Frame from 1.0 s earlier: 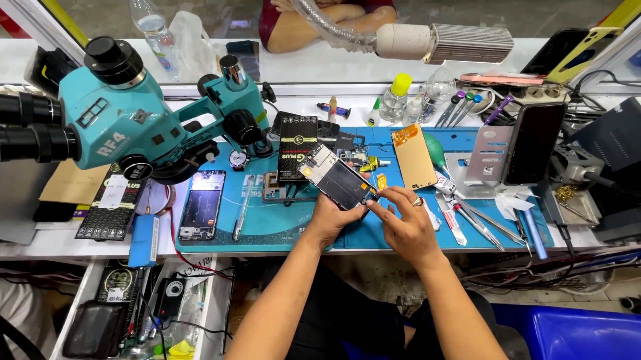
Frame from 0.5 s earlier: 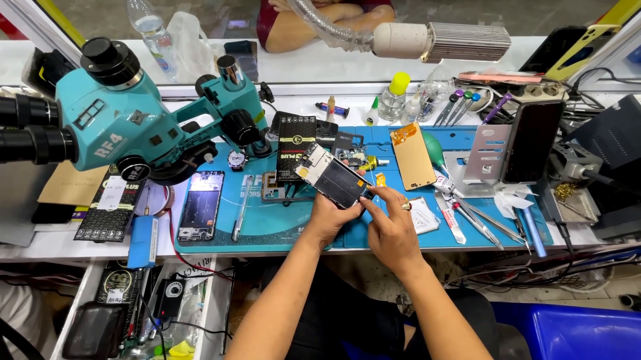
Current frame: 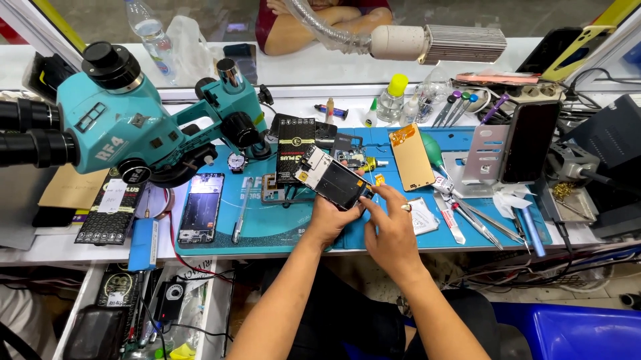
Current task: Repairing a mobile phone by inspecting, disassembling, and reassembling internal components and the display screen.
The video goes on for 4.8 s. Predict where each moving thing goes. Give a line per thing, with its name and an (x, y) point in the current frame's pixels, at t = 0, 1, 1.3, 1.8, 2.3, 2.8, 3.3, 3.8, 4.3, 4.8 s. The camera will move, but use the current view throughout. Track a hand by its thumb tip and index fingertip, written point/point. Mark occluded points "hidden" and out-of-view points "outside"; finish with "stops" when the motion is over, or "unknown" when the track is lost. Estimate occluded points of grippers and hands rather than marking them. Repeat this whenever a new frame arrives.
silver screwdriver with red cap: (473, 222) (473, 222) (473, 222) (473, 222) (473, 222) (466, 221) (467, 202) (422, 195) (413, 194) (433, 196)
left hand: (371, 206)/(358, 170) (371, 202)/(355, 167) (360, 200)/(344, 163) (365, 207)/(348, 163) (358, 200)/(334, 161) (356, 197)/(329, 160) (358, 198)/(332, 160) (359, 197)/(333, 159) (362, 199)/(336, 161) (368, 210)/(354, 168)
right hand: (377, 215)/(364, 196) (363, 197)/(380, 175) (365, 198)/(379, 178) (368, 198)/(382, 179) (431, 190)/(422, 196) (471, 228)/(467, 218) (452, 202)/(502, 182) (415, 191)/(436, 176) (410, 191)/(425, 175) (431, 192)/(457, 181)

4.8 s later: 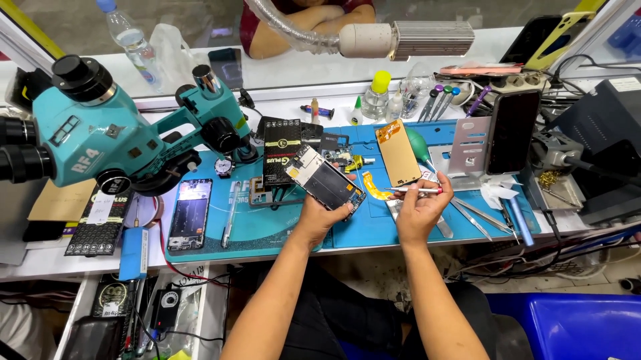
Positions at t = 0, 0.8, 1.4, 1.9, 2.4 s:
left hand: (353, 208)/(337, 166) (358, 219)/(350, 171) stops
right hand: (416, 187)/(440, 174) (405, 186)/(430, 175) (402, 187)/(426, 175) (403, 187)/(428, 175) (407, 185)/(433, 173)

